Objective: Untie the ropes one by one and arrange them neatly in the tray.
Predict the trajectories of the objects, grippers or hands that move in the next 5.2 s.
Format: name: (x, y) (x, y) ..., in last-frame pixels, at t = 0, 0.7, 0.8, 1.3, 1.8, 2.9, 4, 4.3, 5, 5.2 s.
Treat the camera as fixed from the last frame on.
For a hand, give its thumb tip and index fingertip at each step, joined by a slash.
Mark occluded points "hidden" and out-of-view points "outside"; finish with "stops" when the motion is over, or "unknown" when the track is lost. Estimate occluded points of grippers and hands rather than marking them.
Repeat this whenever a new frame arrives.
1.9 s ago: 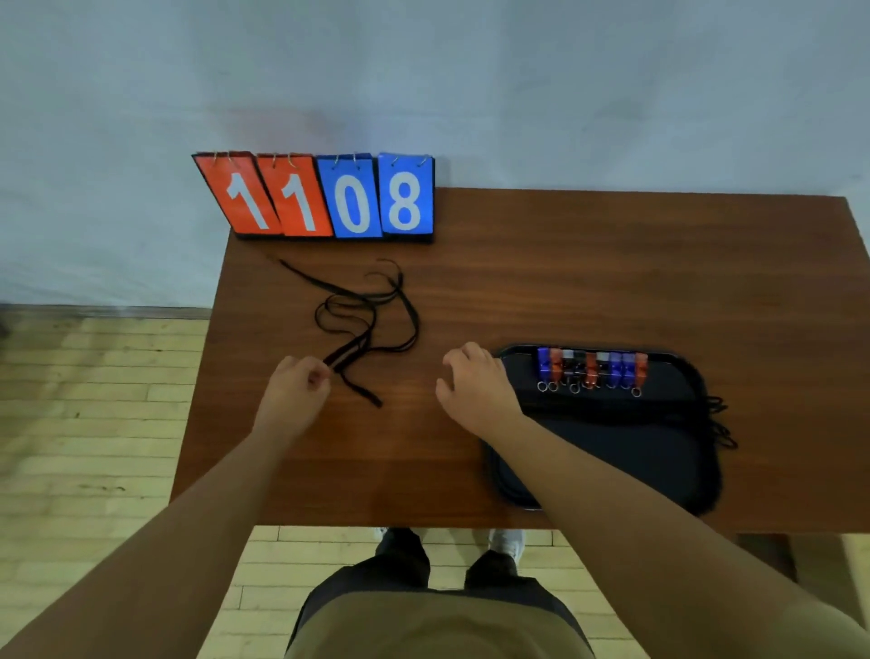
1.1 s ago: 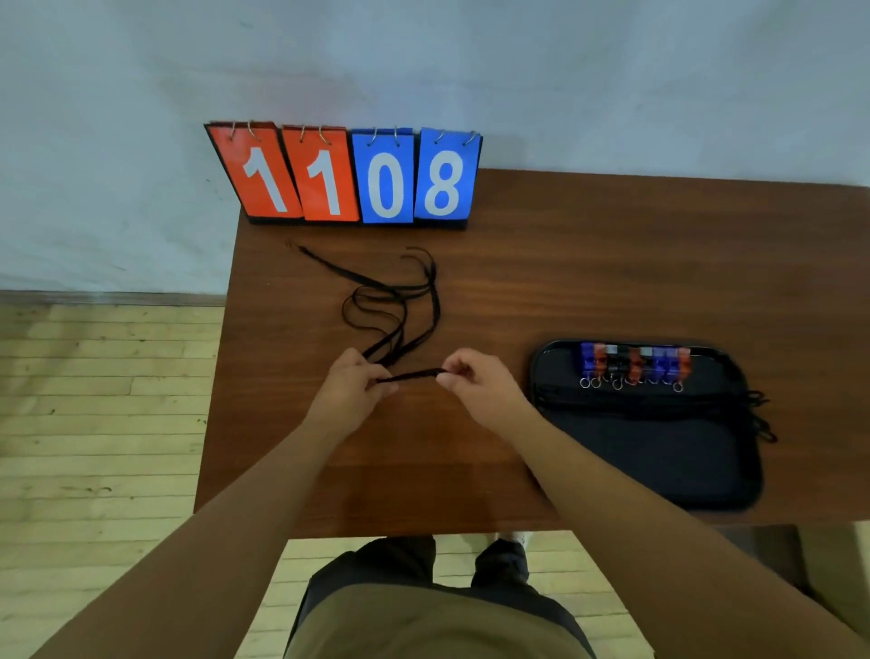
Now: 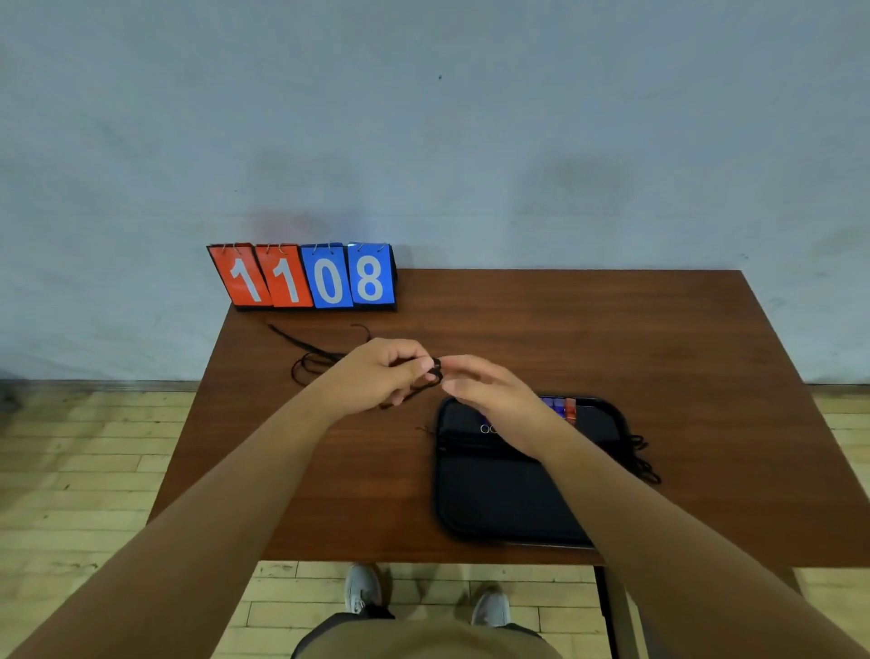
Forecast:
black lanyard rope: (427, 376) (520, 401) (529, 405) (542, 455) (541, 466) (529, 458) stops
black lanyard rope: (315, 353) (315, 353) (315, 353) (315, 353) (315, 353) (315, 353) (323, 365) (325, 363) (431, 360) (478, 375)
black lanyard rope: (302, 370) (302, 370) (302, 370) (302, 370) (302, 370) (302, 370) (302, 370) (309, 355) (408, 431) (414, 448)
left hand: (432, 359)/(432, 382) (442, 396)/(466, 398) (444, 404)/(465, 406) (447, 431)/(453, 438) (448, 461)/(453, 456) (430, 445)/(426, 441) (289, 425)/(291, 423) (290, 417)/(297, 416) (408, 372)/(422, 376) (410, 387)/(418, 398)
right hand: (442, 386)/(433, 368) (540, 398)/(535, 411) (550, 400)/(543, 413) (594, 457)/(580, 453) (633, 488)/(614, 474) (613, 460)/(610, 451) (310, 389)/(307, 412) (325, 365)/(320, 365) (458, 356)/(447, 369) (528, 378)/(516, 388)

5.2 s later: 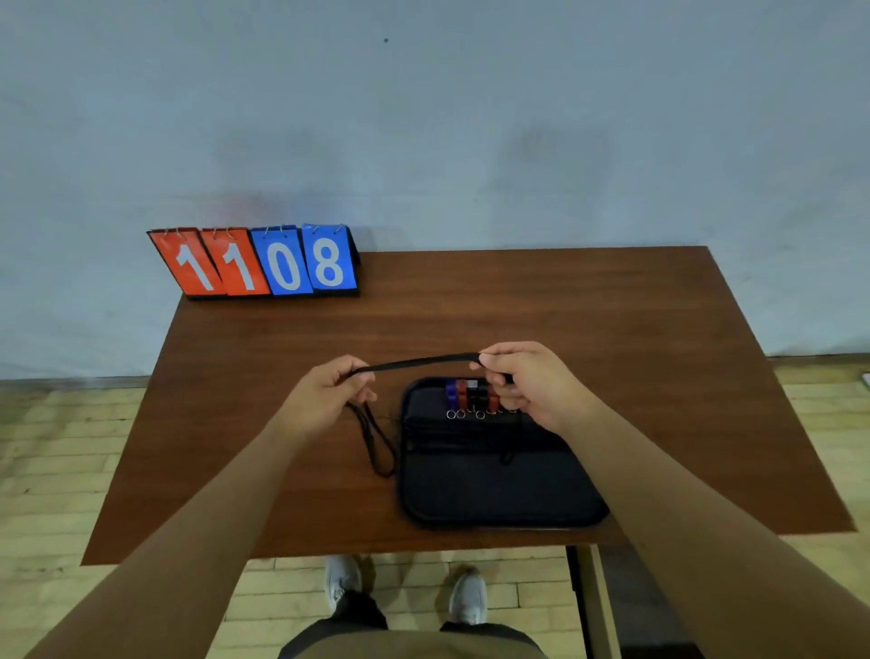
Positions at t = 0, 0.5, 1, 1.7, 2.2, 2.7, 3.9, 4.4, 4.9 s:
black lanyard rope: (435, 360) (472, 407) (463, 411) (504, 451) stops
black lanyard rope: (374, 438) (379, 446) (382, 446) (366, 417) (366, 417) (366, 417) (363, 424) (341, 428) (309, 419)
left hand: (363, 375)/(371, 387) (376, 388)/(408, 392) (402, 371)/(407, 385) (415, 446)/(421, 448) (410, 451)/(413, 447) (412, 449)/(411, 445) (329, 408)/(328, 387) (294, 394)/(290, 397) (286, 350)/(298, 368)
right hand: (484, 361)/(472, 372) (530, 425)/(525, 434) (483, 413)/(471, 428) (574, 449)/(560, 449) (597, 454)/(588, 453) (593, 450)/(590, 450) (365, 442)/(377, 432) (363, 435)/(364, 435) (359, 391)/(350, 385)

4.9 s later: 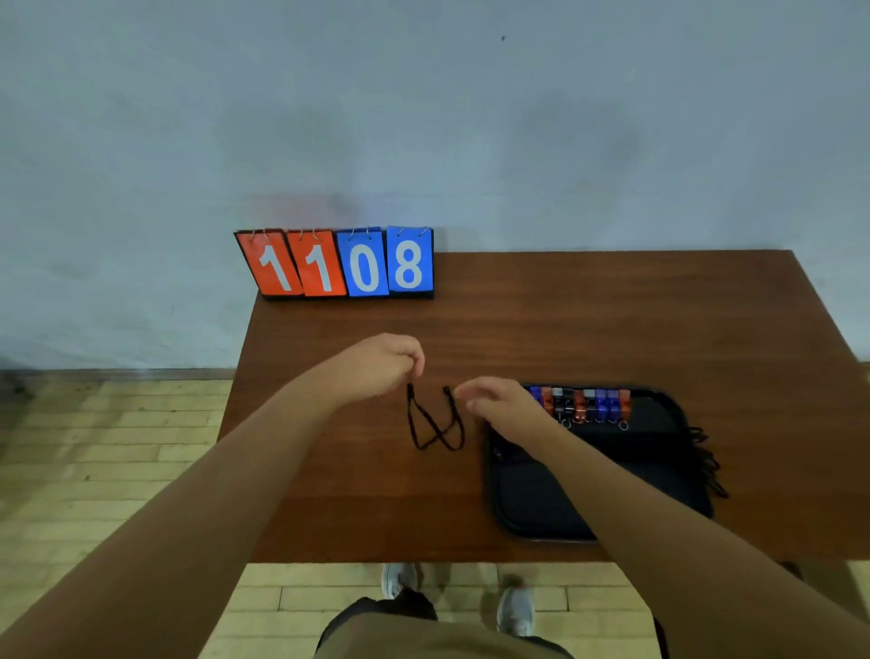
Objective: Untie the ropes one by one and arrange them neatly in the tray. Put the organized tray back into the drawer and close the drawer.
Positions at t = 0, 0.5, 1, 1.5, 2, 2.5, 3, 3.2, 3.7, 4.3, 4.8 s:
black lanyard rope: (435, 432) (523, 415) (589, 414) (611, 446) (608, 468) (595, 471) (590, 466) stops
black tray with whistles: (598, 462) (598, 462) (598, 462) (598, 462) (598, 462) (598, 462) (598, 462) (598, 462) (598, 462) (590, 462) (558, 450)
left hand: (407, 360)/(421, 379) (524, 348)/(534, 360) (562, 395)/(560, 403) (532, 425)/(530, 436) (500, 451)/(499, 462) (484, 461)/(489, 464) (488, 462)/(488, 464) (492, 460)/(491, 461) (489, 462)/(458, 446) (487, 472)/(477, 485) (492, 470)/(485, 471)
right hand: (467, 401)/(454, 394) (524, 387)/(491, 374) (585, 408)/(577, 413) (637, 443)/(625, 442) (697, 471)/(680, 464) (694, 479)/(681, 471) (692, 477)/(687, 473) (693, 474)/(687, 468) (697, 449)/(691, 436) (668, 407)/(669, 402) (680, 479)/(665, 471)

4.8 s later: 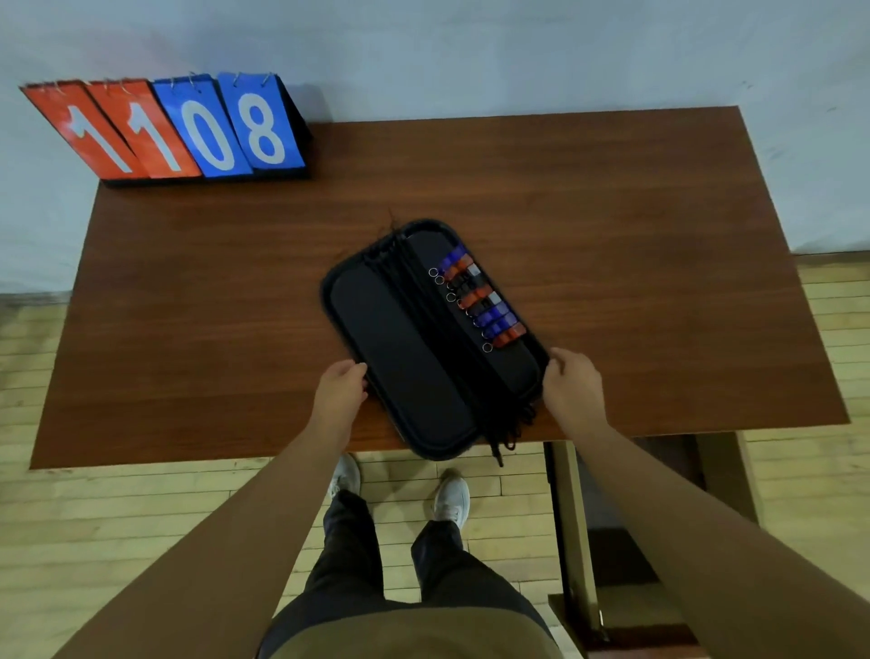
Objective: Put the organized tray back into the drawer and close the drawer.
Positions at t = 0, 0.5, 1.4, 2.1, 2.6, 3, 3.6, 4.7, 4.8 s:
black lanyard rope: (438, 342) (438, 342) (435, 301) (469, 332) (620, 493) (779, 550) (818, 605) (707, 540) (701, 536)
black lanyard rope: (431, 347) (431, 347) (427, 298) (455, 347) (622, 522) (814, 588) (856, 633) (726, 559) (720, 554)
black lanyard rope: (424, 351) (424, 351) (421, 303) (449, 328) (598, 480) (750, 534) (787, 594) (689, 535) (684, 530)
black tray with whistles: (436, 338) (426, 322) (436, 296) (470, 310) (617, 465) (772, 527) (817, 599) (709, 533) (705, 530)
left hand: (361, 363)/(361, 365) (340, 347)/(343, 340) (336, 300)/(338, 300) (336, 284)/(343, 276) (489, 395)/(490, 389) (626, 451)/(630, 447) (679, 571)/(675, 563) (611, 522)/(601, 501) (611, 524)/(605, 499)
right hand: (558, 361)/(549, 355) (529, 346)/(523, 345) (528, 289)/(518, 283) (606, 326)/(590, 320) (759, 521)/(746, 499) outside outside (771, 520)/(763, 512) (763, 516)/(757, 509)

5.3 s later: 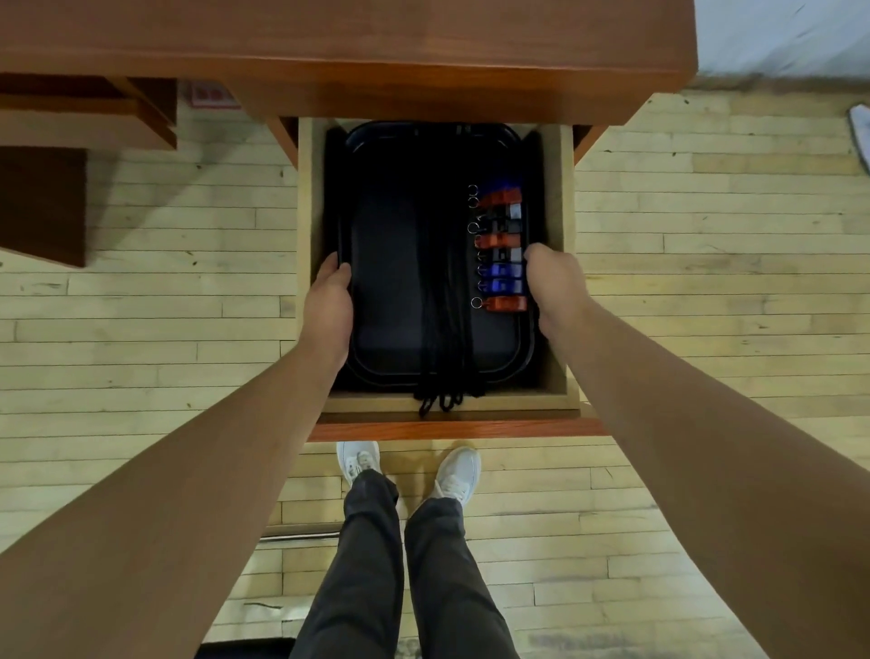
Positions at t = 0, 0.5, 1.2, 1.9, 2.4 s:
wooden drawer: (438, 279) (438, 279) (438, 279) (439, 268) (439, 203)
left hand: (344, 271)/(335, 257) (349, 267)/(341, 255) (349, 328)/(359, 323) (312, 387)/(332, 384) (308, 267)/(331, 273)
right hand: (527, 259)/(507, 259) (518, 264)/(490, 270) (540, 310)/(516, 320) (561, 377)/(548, 389) (558, 244)/(545, 266)

